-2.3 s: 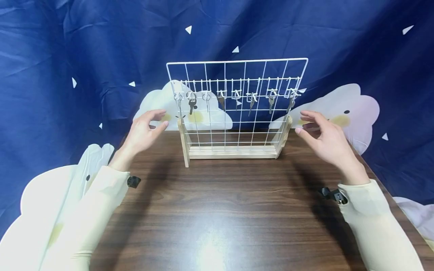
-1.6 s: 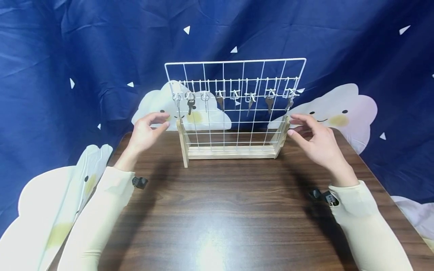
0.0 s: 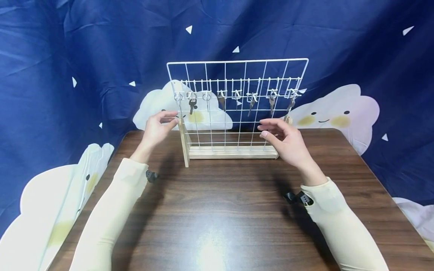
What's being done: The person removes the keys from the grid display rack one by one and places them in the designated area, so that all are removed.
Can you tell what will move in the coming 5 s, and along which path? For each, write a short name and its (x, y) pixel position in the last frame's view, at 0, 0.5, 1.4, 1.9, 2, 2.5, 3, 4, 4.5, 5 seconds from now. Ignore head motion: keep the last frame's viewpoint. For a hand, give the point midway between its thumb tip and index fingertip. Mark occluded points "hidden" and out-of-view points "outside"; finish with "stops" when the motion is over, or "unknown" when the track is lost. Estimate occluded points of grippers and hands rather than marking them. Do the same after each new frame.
right hand: (266, 128) (257, 127) (245, 127) (238, 126) (237, 126) (227, 125) (219, 122) (201, 119) (194, 117) (189, 110)

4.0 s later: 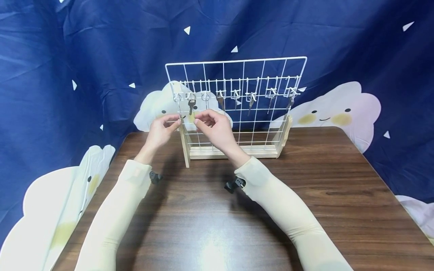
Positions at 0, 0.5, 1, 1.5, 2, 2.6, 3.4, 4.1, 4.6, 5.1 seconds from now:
silver key on a ring: (178, 105) (178, 105) (178, 105) (178, 105) (178, 104) (176, 106) (175, 112) (178, 120) (187, 129) (195, 137)
right hand: (200, 119) (193, 117) (188, 111) (184, 107) (183, 104) (183, 104) (183, 108) (185, 117) (194, 126) (201, 134)

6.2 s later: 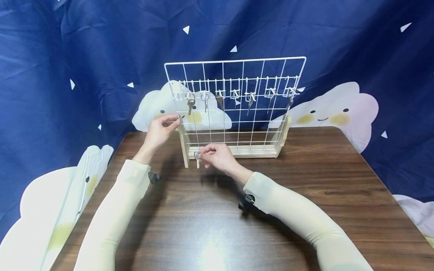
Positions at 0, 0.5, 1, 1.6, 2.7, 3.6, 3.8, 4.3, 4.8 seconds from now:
silver key on a ring: (197, 159) (198, 167) (199, 175) (200, 179) (199, 184) stops
right hand: (204, 156) (204, 163) (205, 171) (207, 177) (208, 180) (205, 166) (204, 161) (202, 149) (198, 139)

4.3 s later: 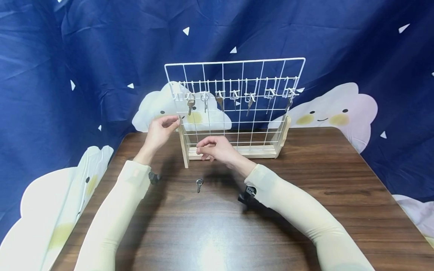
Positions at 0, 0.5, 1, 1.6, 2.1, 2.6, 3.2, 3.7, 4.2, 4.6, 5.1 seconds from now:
silver key on a ring: (191, 105) (191, 105) (191, 105) (191, 105) (191, 105) (190, 105) (189, 105) (188, 105) (189, 108) (187, 111) (185, 114)
right hand: (202, 149) (198, 139) (196, 130) (195, 119) (195, 111) (198, 109) (196, 108) (196, 107) (195, 107) (194, 109) (192, 110)

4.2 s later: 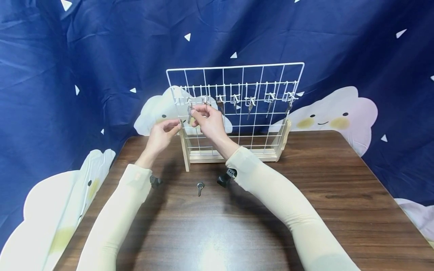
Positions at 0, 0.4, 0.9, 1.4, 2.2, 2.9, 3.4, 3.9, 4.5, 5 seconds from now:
silver key on a ring: (190, 111) (189, 114) (187, 117) (186, 121) (193, 140) (199, 159) (203, 168) (205, 174) (206, 183) (206, 186)
right hand: (196, 110) (196, 112) (193, 113) (193, 117) (200, 137) (204, 157) (209, 166) (211, 172) (212, 180) (212, 182)

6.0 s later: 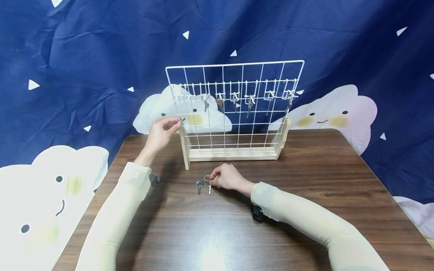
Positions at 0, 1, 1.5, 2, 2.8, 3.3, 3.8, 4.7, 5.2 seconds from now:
right hand: (216, 181) (216, 175) (215, 169) (215, 158) (214, 139) (213, 131) (214, 119) (212, 108) (210, 106)

